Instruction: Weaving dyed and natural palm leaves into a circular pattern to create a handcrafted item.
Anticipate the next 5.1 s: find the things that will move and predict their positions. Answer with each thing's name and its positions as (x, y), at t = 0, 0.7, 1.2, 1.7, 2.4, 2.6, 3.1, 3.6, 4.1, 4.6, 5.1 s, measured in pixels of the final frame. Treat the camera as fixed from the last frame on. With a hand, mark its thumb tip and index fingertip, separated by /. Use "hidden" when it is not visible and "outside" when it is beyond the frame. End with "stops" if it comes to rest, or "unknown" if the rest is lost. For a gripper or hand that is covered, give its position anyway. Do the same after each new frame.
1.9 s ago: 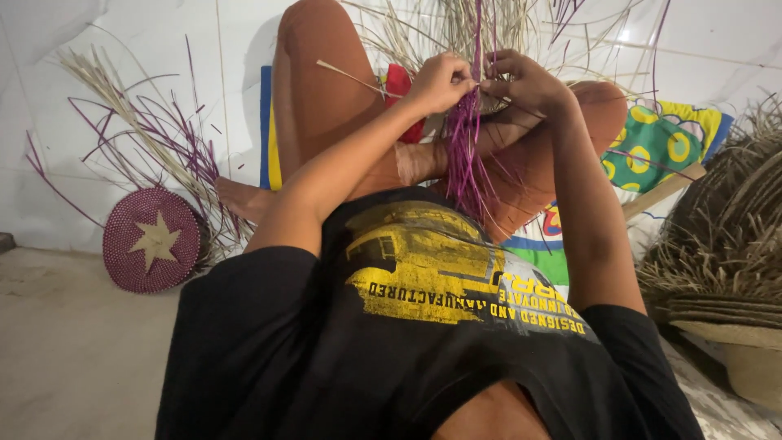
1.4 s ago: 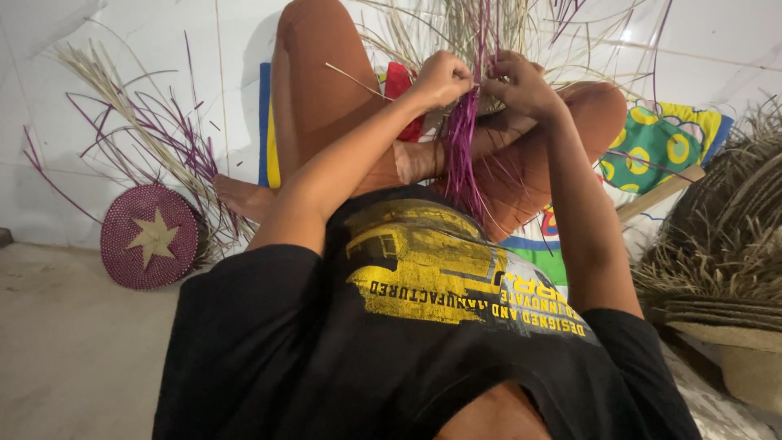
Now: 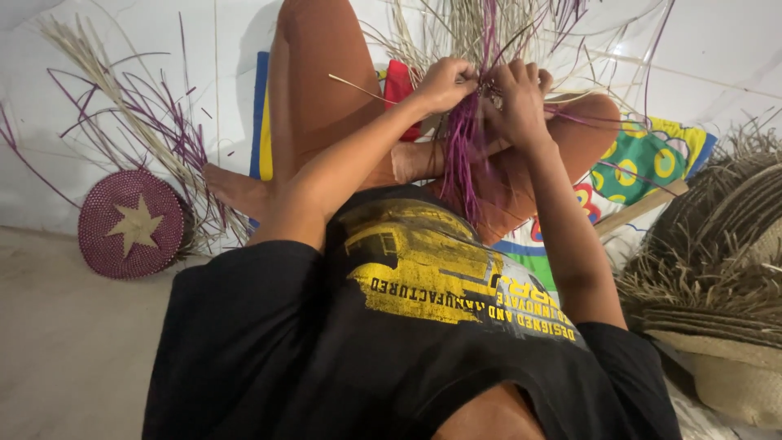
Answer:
left hand: (472, 85)/(468, 88) (475, 86)/(476, 90) (478, 86)/(480, 85) (478, 90)/(475, 90) (479, 85)/(476, 86) (479, 88)/(475, 89) (483, 91)/(477, 94) (484, 90)/(476, 93) (487, 96)/(478, 100) stops
right hand: (483, 99)/(491, 79) (485, 99)/(480, 92) (488, 82)/(495, 80) (492, 91)/(490, 90) (488, 104)/(488, 98) (491, 93)/(496, 91) (491, 96)/(497, 94) (495, 107)/(503, 103) (503, 91)/(497, 91) (509, 101)/(512, 99) (475, 137)/(482, 131)

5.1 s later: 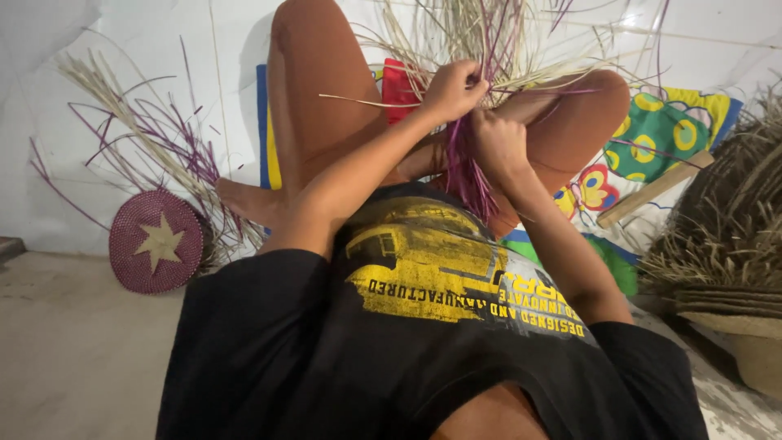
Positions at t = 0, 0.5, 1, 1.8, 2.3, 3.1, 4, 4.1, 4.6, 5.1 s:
single purple palm strip: hidden hidden hidden hidden hidden outside outside outside (543, 77) (546, 144)
left hand: (484, 84)/(474, 89) (478, 80)/(469, 78) (462, 80)/(454, 83) (466, 82)/(457, 87) (481, 80)/(467, 86) (467, 37)/(456, 30) outside outside (530, 96)/(529, 83) (475, 123)/(477, 115)
right hand: (474, 127)/(480, 120) (488, 85)/(494, 72) (477, 88)/(482, 77) (481, 79)/(484, 63) outside/(577, 0) outside outside outside (535, 79)/(540, 74) (495, 108)/(505, 90)

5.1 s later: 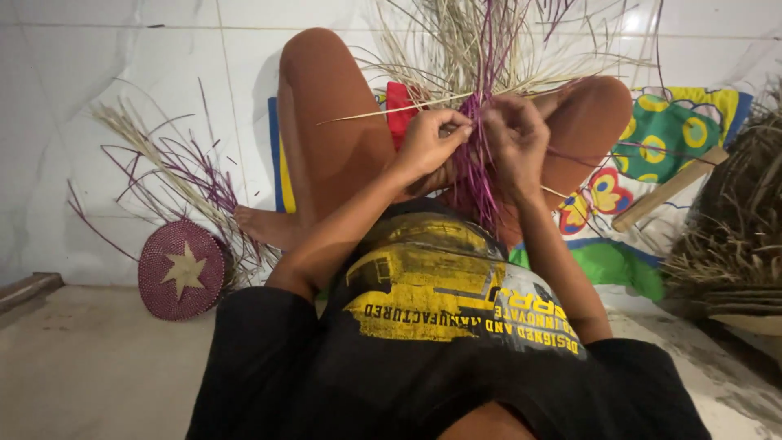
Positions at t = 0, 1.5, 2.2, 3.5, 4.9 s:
single purple palm strip: (538, 147) hidden (546, 124) (538, 76) (516, 100)
left hand: (468, 132)/(470, 124) (361, 154)/(359, 152) (448, 127)/(451, 138) (497, 95)/(498, 93) (369, 61)/(381, 45)

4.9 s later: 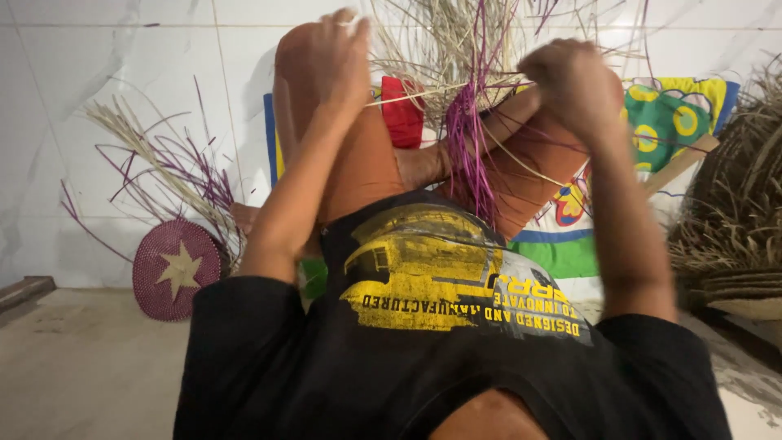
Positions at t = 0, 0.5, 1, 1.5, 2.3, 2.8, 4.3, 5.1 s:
left hand: (363, 45)/(375, 28) (468, 80)/(464, 83) (466, 84)/(464, 89) (468, 83)/(462, 87) (474, 83)/(466, 89) (476, 83)/(469, 86) (476, 72)/(462, 75) (477, 70)/(465, 78)
right hand: (538, 76)/(527, 68) (487, 84)/(490, 84) (486, 84)/(491, 85) (478, 97)/(480, 104) (495, 69)/(490, 67) (481, 110)/(484, 113) (494, 92)/(488, 103) (486, 79)/(500, 88)

